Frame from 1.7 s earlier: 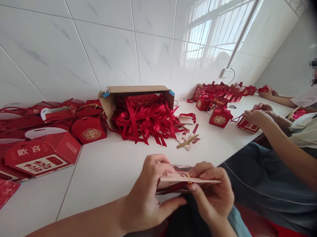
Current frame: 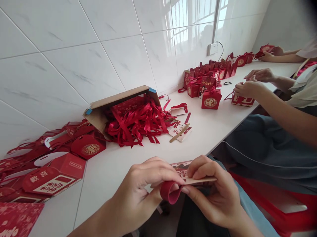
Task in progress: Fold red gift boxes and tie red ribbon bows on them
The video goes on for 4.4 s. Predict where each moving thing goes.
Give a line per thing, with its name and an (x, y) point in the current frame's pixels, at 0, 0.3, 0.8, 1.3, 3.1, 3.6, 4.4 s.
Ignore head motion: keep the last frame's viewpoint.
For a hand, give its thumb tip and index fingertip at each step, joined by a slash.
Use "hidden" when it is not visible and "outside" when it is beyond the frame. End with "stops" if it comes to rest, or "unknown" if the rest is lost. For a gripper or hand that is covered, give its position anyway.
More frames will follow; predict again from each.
red gift box with cartoon couple: (185, 174) (182, 174) (187, 176) (171, 175) (206, 110) stops
dark red handle strap: (170, 192) (173, 203) (176, 204) (179, 201) hidden (217, 88) (217, 88)
plain red gift box: hidden hidden hidden hidden outside (67, 202) (153, 154)
left hand: (173, 188)/(188, 189) (174, 199)/(188, 181) (170, 197)/(192, 194) (169, 190)/(187, 186) unknown
right hand: (185, 186)/(195, 184) (189, 191)/(201, 195) (193, 195)/(202, 204) (188, 191)/(203, 201) unknown

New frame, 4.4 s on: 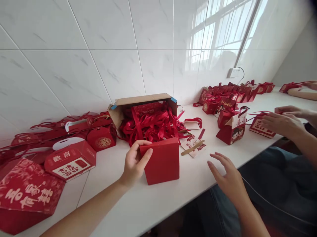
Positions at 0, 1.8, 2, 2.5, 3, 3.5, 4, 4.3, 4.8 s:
plain red gift box: (161, 161) (182, 185) (172, 173) (156, 164) (172, 175) (172, 176) (176, 182) stops
white wedding couple card: (192, 124) (188, 122) (183, 120) (164, 173) (163, 169) (163, 169) (163, 172) stops
left hand: (152, 148)/(150, 145) (157, 186)/(160, 184) (153, 159)/(155, 157) (147, 157)/(152, 151) (153, 159)/(155, 155) (154, 159)/(153, 154) (156, 166)/(156, 167) stops
right hand: (209, 163)/(208, 156) (192, 116)/(193, 114) (192, 122)/(193, 124) (180, 203)/(176, 172) (167, 159)/(167, 155) (166, 160)/(167, 158) (161, 136)/(160, 147) (160, 145)/(161, 146) (167, 143)/(167, 144)

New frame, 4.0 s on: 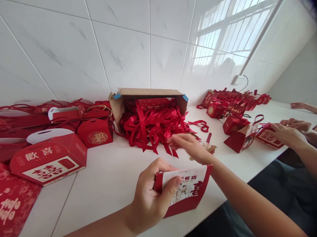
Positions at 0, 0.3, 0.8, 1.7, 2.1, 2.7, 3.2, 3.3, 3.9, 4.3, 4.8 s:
plain red gift box: (184, 192) (184, 188) (184, 190) (183, 193) (184, 192) (186, 187) (187, 190) (188, 192) (187, 196) (195, 200) (221, 202)
white wedding couple card: (185, 186) (184, 183) (184, 185) (186, 187) (187, 183) (192, 175) (193, 176) (196, 180) (190, 187) (199, 194) (240, 216)
dark red handle strap: hidden (167, 144) (171, 145) (217, 229) (174, 225) (179, 210) (175, 212) (168, 221) (160, 214) (153, 227) (158, 204)
left hand: (178, 178)/(177, 180) (178, 179)/(178, 179) (178, 178)/(177, 179) (175, 175)/(174, 167) (173, 181)/(196, 180) (176, 185)/(192, 188) (175, 183)/(190, 187) (176, 183)/(195, 179) (178, 186)/(177, 163) (180, 201)/(186, 190) (165, 206)/(181, 210)
right hand: (174, 137)/(170, 150) (165, 146)/(166, 148) (175, 145)/(176, 147) (243, 213)/(230, 213) (201, 205)/(189, 209) (200, 198)/(188, 200) (198, 200)/(188, 202) (199, 201)/(190, 205) (194, 178)/(193, 179) (200, 192)/(212, 163) outside/(237, 220)

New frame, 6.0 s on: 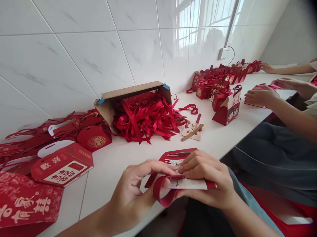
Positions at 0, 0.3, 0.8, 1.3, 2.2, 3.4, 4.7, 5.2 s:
plain red gift box: (181, 169) (180, 169) (180, 170) (183, 168) (181, 166) (192, 161) (223, 103) (223, 103)
white wedding couple card: (182, 174) (184, 174) hidden (184, 174) (190, 172) (197, 153) (222, 95) (222, 95)
dark red handle strap: (164, 191) (163, 188) (166, 202) (167, 203) (165, 195) (187, 154) (228, 82) (228, 82)
red floral gift box: (27, 206) (27, 206) (27, 206) (27, 206) (27, 206) (27, 206) (27, 206) (99, 179)
left hand: (169, 181)/(176, 179) (166, 178)/(174, 178) (170, 199)/(183, 198) (169, 195)/(178, 191) (169, 185)/(179, 183) unknown
right hand: (175, 197)/(185, 184) (177, 198)/(186, 182) (176, 198)/(182, 182) (178, 193)/(178, 183) (177, 190)/(178, 180) (199, 148)/(201, 149) (218, 121)/(228, 117) (221, 123)/(227, 122)

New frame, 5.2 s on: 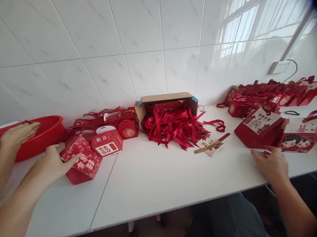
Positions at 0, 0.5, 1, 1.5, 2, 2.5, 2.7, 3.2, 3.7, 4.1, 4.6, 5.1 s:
red floral gift box: (123, 158) (158, 159) (191, 174) (190, 170) (190, 169) (192, 167) (193, 168) (192, 169) (184, 173) (182, 173) (187, 175) (209, 160)
dark red handle strap: hidden hidden hidden hidden hidden hidden hidden hidden hidden (178, 143) (174, 140) (168, 132)
red satin ribbon: hidden hidden hidden hidden hidden hidden hidden hidden (170, 155) (170, 155) (168, 153) (172, 141)
right hand: (250, 148)/(260, 149) (230, 146)/(229, 140) (193, 170)/(192, 168) (195, 164)/(191, 163) (197, 166)/(193, 166) (197, 163)/(194, 162) (197, 164)/(194, 163) (198, 167)/(194, 168) (190, 170)/(187, 171) (189, 169)/(185, 169) (194, 169)/(190, 170) (218, 154)/(216, 153)

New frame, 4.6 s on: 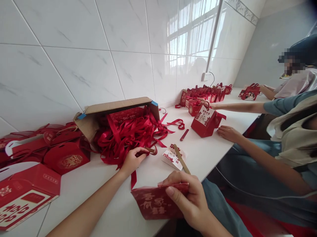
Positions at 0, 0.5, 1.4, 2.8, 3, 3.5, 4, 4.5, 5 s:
red floral gift box: (158, 201) (178, 168) (180, 161) stops
dark red handle strap: (142, 153) (131, 149) (165, 184) (166, 194) (166, 193) (165, 195) (163, 200) (164, 210) (169, 216)
red satin ribbon: (134, 176) (135, 161) (156, 166) stops
left hand: (148, 153)/(149, 152) (139, 145)/(140, 141) (156, 181)/(166, 178) (157, 189)/(171, 189) (157, 188)/(171, 188) (157, 186)/(170, 188) (156, 196)/(163, 202) (150, 201)/(156, 214) (165, 204)/(163, 214)
right hand: (166, 188)/(162, 189) (185, 158)/(183, 157) (168, 183)/(164, 180) (173, 193)/(167, 198) (171, 192)/(167, 198) (172, 191)/(171, 198) (167, 203)/(165, 200) (166, 208)/(166, 215) (170, 211)/(174, 223)

